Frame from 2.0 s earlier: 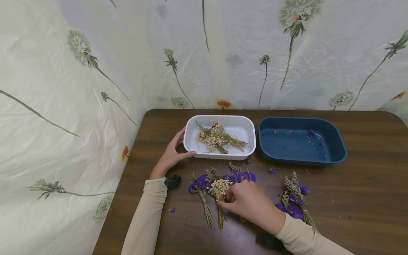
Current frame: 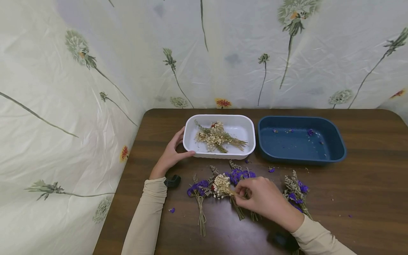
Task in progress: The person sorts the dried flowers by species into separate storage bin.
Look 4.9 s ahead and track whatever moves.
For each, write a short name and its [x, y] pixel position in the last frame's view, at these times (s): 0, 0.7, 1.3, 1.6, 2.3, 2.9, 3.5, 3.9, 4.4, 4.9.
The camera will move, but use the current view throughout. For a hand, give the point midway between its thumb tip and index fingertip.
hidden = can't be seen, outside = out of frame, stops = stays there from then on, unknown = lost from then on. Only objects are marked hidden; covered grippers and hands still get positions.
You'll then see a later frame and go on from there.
cream dried flower bunch: [228, 191] [231, 181] [235, 162] [237, 149] [235, 135] [229, 129] [228, 133] stops
right hand: [242, 194] [244, 185] [250, 168] [251, 156] [247, 138] [242, 131] [240, 134] [240, 134] [240, 134] [243, 129]

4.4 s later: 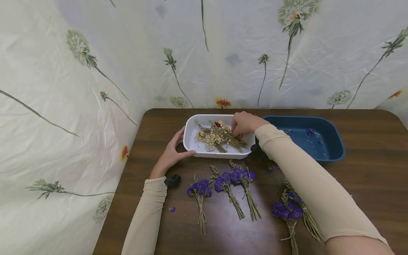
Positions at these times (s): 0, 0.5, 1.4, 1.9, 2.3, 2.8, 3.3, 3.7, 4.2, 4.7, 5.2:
purple dried flower bunch: [200, 198] [200, 198] [200, 198] [200, 197] [200, 197] [199, 196] [197, 196] [194, 195] [191, 193] [208, 184] [225, 171]
left hand: [198, 138] [197, 138] [198, 170] [208, 196] [210, 201] [208, 201] [205, 202] [203, 201] [200, 200] [216, 190] [231, 177]
right hand: [240, 134] [243, 129] [316, 123] [337, 136] [338, 140] [343, 142] stops

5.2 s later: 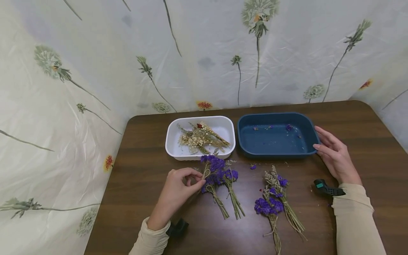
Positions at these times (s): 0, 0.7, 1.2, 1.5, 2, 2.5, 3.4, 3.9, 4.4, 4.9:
purple dried flower bunch: [208, 172] [232, 147] [243, 137] [249, 133] [262, 130] [265, 132] [267, 135] stops
left hand: [213, 178] [234, 155] [245, 143] [251, 138] [263, 134] [266, 134] [267, 136] [268, 133] [261, 131] [243, 147]

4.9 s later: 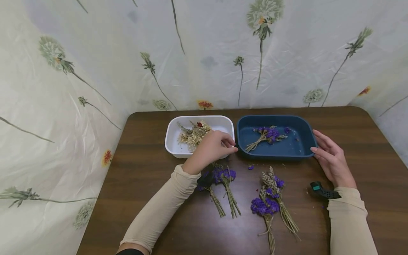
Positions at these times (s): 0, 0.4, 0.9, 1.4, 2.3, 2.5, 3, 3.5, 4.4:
purple dried flower bunch: [211, 190] [211, 190] [211, 189] [207, 187] [197, 183] [196, 183] [193, 179] [193, 177] [209, 172]
left hand: [242, 148] [228, 165] [219, 189] [214, 197] [203, 189] [201, 188] [198, 184] [196, 182] [211, 178]

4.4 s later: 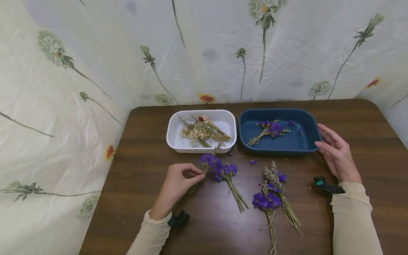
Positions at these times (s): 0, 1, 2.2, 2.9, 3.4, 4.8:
purple dried flower bunch: [207, 169] [236, 145] [261, 123] [266, 122] [268, 124] [268, 126]
left hand: [212, 173] [238, 151] [264, 129] [268, 126] [268, 130] [269, 129]

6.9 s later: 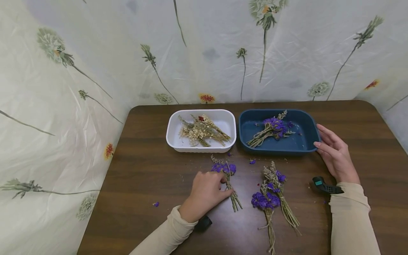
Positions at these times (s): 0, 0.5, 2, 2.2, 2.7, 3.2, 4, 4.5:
purple dried flower bunch: [227, 178] [226, 179] [230, 178] [230, 178] [233, 175] [242, 166] [268, 141] [279, 137]
left hand: [235, 185] [228, 188] [232, 181] [231, 180] [234, 177] [242, 170] [265, 145] [276, 140]

